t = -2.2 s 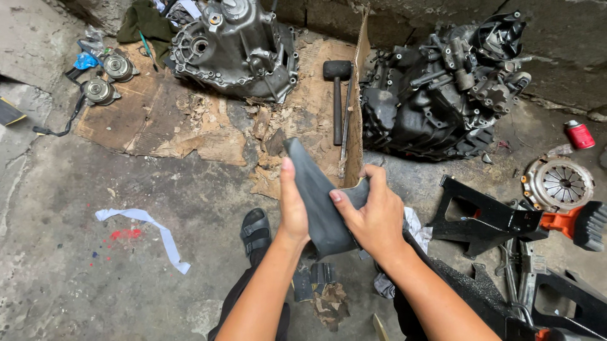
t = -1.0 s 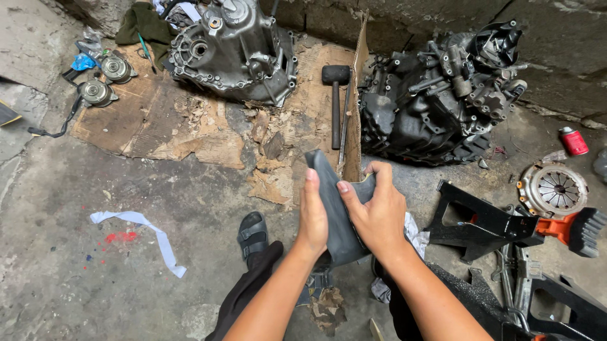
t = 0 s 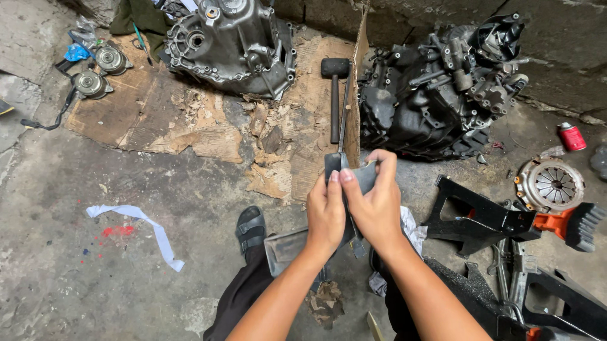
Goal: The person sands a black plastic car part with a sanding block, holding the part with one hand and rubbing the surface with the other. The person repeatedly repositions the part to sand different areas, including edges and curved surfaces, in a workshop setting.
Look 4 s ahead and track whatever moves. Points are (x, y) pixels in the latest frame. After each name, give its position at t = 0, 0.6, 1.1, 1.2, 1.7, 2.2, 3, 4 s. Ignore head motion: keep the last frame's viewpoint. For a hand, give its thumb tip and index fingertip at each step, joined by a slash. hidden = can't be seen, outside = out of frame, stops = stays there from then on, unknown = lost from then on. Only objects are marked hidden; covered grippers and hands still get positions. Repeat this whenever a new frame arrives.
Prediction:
dark grey plastic car part: (334, 208) (347, 215) (344, 212) (353, 217) (323, 204) (335, 211) (335, 213) (350, 222)
folded grey sandpaper: (365, 177) (369, 171) (367, 184) (377, 175) (353, 194) (358, 181) (356, 180) (376, 177)
left hand: (335, 174)/(345, 177) (333, 179)/(349, 189) (328, 177)/(347, 187) (341, 181)/(358, 191) (291, 160)/(320, 158) (318, 172)/(333, 190) (310, 171)/(336, 174) (331, 182)/(362, 180)
right hand: (345, 169)/(371, 157) (349, 165)/(371, 157) (351, 176)/(369, 165) (361, 166)/(381, 157) (331, 193)/(361, 172) (337, 176)/(367, 158) (332, 175)/(364, 157) (356, 170)/(379, 158)

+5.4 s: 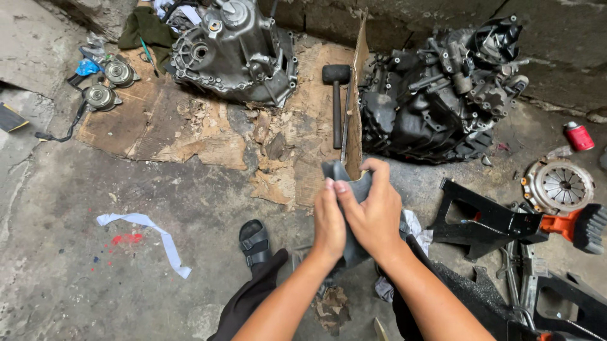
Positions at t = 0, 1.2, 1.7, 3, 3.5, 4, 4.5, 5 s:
dark grey plastic car part: (346, 220) (310, 188) (311, 184) (365, 226) (351, 222) (344, 217) (357, 221) (342, 213)
folded grey sandpaper: (359, 188) (335, 207) (337, 201) (396, 172) (381, 181) (373, 187) (384, 181) (378, 183)
left hand: (325, 181)/(345, 188) (277, 164)/(298, 158) (277, 160)/(296, 156) (358, 188)/(373, 197) (338, 181)/(362, 182) (325, 176)/(350, 178) (346, 186)/(362, 190) (351, 183)/(356, 177)
right hand: (338, 182)/(366, 166) (315, 210)/(341, 188) (319, 202)/(345, 181) (380, 160)/(402, 154) (362, 171)/(383, 164) (353, 177)/(377, 169) (367, 168)/(387, 163) (361, 171)/(382, 167)

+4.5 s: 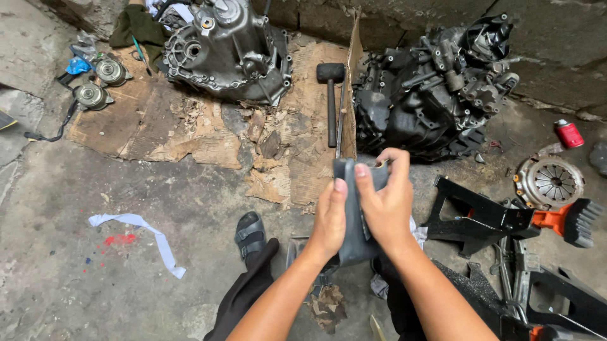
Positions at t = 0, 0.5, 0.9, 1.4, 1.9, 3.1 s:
dark grey plastic car part: (351, 218) (336, 210) (291, 235) (295, 238) (292, 236) (277, 220)
folded grey sandpaper: (377, 177) (371, 180) (387, 165) (378, 173) (387, 168) (378, 177)
left hand: (340, 182)/(356, 187) (344, 180)/(350, 174) (370, 196)/(349, 186) (352, 181)/(339, 173) (366, 195)/(353, 192) (357, 200)/(345, 200)
right hand: (360, 165)/(380, 159) (355, 167)/(375, 164) (371, 149)/(389, 150) (364, 159)/(370, 164) (371, 154)/(381, 159) (360, 169)/(367, 171)

